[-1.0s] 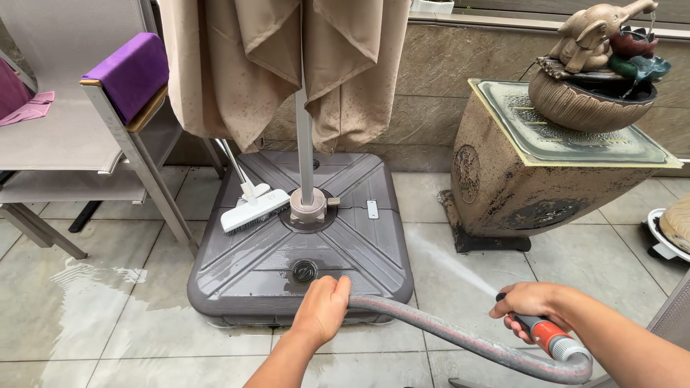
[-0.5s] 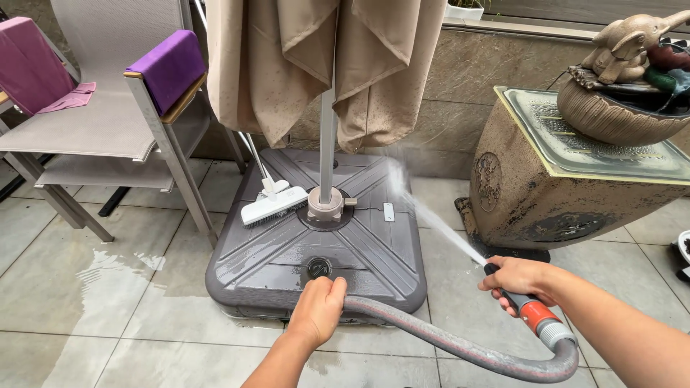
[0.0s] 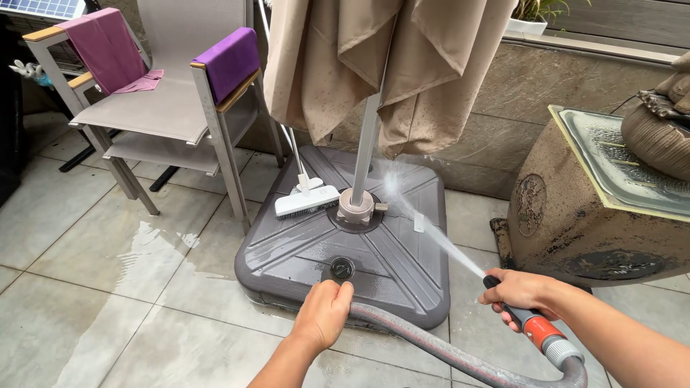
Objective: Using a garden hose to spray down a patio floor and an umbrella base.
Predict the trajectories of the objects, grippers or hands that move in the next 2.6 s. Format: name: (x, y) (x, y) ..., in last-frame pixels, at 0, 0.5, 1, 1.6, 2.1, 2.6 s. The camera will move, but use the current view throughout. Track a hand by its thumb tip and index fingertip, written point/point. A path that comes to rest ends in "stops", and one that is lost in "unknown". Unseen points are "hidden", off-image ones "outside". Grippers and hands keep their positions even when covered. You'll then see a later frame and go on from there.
gray garden hose with orange spray nozzle: (458, 360) (384, 317) (326, 285) (271, 275) (239, 259) (213, 237)
left hand: (349, 284)/(333, 311) (266, 276)/(256, 308) (186, 273)/(185, 306) (125, 272)/(137, 299) (96, 262)/(112, 291) (76, 248)/(97, 270)
right hand: (481, 301)/(484, 290) (393, 265)/(392, 257) (342, 234)/(349, 231) (290, 230)/(293, 228) (253, 224)/(259, 215) (231, 201)/(237, 202)

